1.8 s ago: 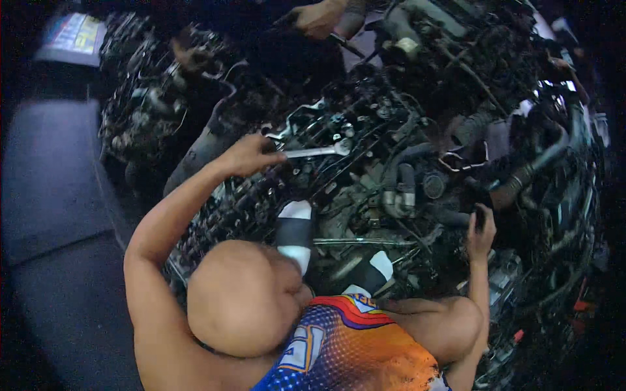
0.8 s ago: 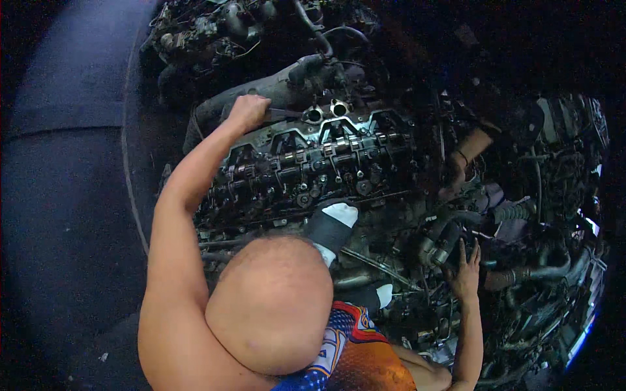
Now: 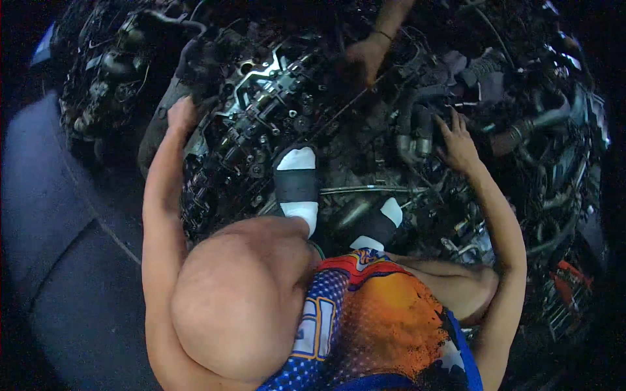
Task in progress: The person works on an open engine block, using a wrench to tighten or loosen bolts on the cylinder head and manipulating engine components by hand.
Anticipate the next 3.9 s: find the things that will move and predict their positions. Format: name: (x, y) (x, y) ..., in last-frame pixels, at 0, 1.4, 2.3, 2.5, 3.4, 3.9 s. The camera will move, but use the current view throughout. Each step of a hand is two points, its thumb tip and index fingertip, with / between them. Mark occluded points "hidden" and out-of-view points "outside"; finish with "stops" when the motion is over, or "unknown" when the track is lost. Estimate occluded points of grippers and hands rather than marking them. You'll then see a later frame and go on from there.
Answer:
left hand: (199, 106)/(193, 100) (236, 165)/(225, 148) (253, 167)/(241, 143) stops

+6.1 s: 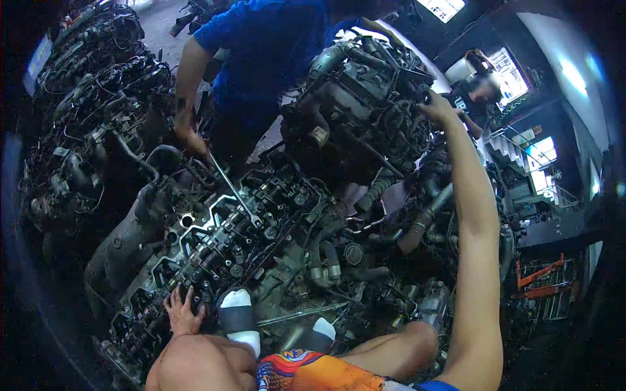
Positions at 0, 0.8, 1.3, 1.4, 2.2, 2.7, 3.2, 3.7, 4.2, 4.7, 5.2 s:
large silver combination wrench: hidden hidden (396, 118) (396, 118) (383, 167) (360, 237) (321, 218) (333, 174) (331, 169) (322, 162) (318, 161)
right hand: (413, 105)/(426, 92) (358, 186)/(360, 167) (347, 240)/(350, 218) (376, 195)/(374, 185) (391, 192)/(380, 194) (366, 241)/(368, 235) (336, 228)/(327, 222) (326, 177)/(339, 162) (324, 172)/(336, 168) (320, 160)/(324, 164) (316, 156)/(314, 162)

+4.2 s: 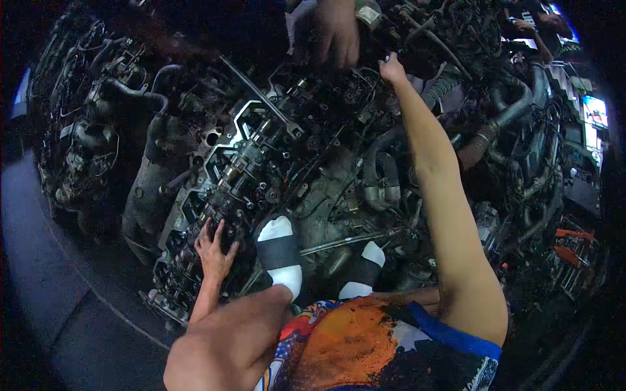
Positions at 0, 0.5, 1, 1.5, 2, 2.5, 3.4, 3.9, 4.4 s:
large silver combination wrench: (387, 58) (375, 49) (370, 47) (334, 75) (364, 67) (441, 142) (417, 129) stops
left hand: (233, 244)/(221, 221) (188, 291)/(178, 268) (375, 205)/(377, 177) (395, 189)/(393, 165) (398, 188)/(397, 164) (364, 135)/(359, 141) (345, 129)/(339, 133) (349, 126)/(346, 130) (346, 123)/(346, 128)
right hand: (377, 60)/(391, 56) (370, 46)/(376, 51) (365, 41)/(363, 47) (321, 76)/(326, 81) (356, 67)/(355, 72) (440, 169)/(439, 156) (400, 157)/(405, 154) (399, 155)/(405, 153) (401, 153)/(405, 148)

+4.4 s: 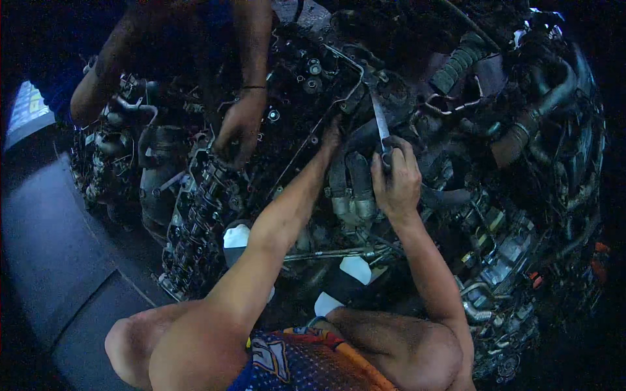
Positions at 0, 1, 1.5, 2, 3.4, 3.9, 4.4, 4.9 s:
left hand: (342, 113)/(346, 119) (344, 116)/(351, 122) (347, 117)/(352, 123) (345, 117)/(351, 124) (337, 123)/(343, 128) (365, 157)/(348, 133) (351, 173)/(331, 150) (357, 172)/(344, 171)
right hand: (381, 155)/(389, 148) (380, 161)/(389, 158) (381, 163)/(389, 160) (379, 161)/(388, 160) (373, 140)/(384, 140) (368, 140)/(381, 138) (367, 143)/(378, 139) (376, 139)/(389, 137)

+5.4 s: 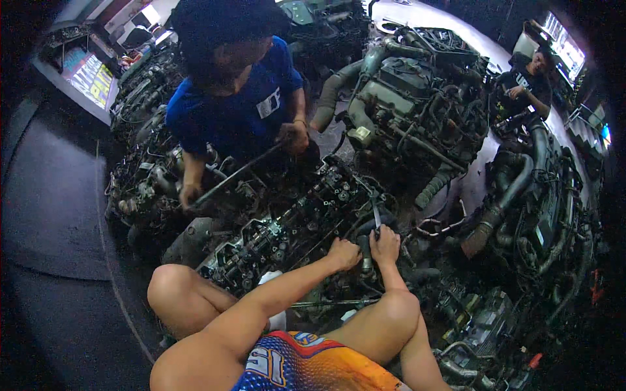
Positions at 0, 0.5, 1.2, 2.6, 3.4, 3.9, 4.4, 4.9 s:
large silver combination wrench: (377, 216) (376, 216) (376, 217) (375, 217) (376, 216) (375, 214) (375, 217) (390, 216)
left hand: (360, 255)/(351, 255) (359, 256)/(350, 256) (358, 255)/(350, 255) (357, 255)/(348, 254) (333, 235)/(312, 233) (282, 217)/(271, 208) (267, 242)/(258, 233) (252, 255)/(244, 248)
right hand: (374, 231)/(381, 230) (372, 231)/(380, 228) (372, 232)/(379, 229) (369, 231)/(378, 229) (373, 233)/(380, 233) (372, 227)/(378, 232) (375, 229)/(379, 234) (394, 218)/(395, 222)

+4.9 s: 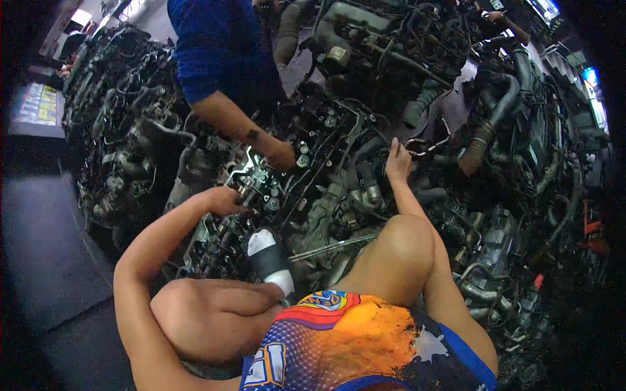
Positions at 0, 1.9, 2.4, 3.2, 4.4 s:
large silver combination wrench: (387, 138) (377, 135) (378, 137) (376, 143) (376, 145)
left hand: (245, 212)/(234, 207) (320, 152)/(312, 151) (316, 141)/(314, 135) (312, 143)/(319, 143) (311, 150)/(314, 151)
right hand: (393, 139)/(393, 143) (382, 145)/(391, 149) (381, 148)/(389, 153) (379, 153)/(386, 160) (376, 157)/(384, 163)

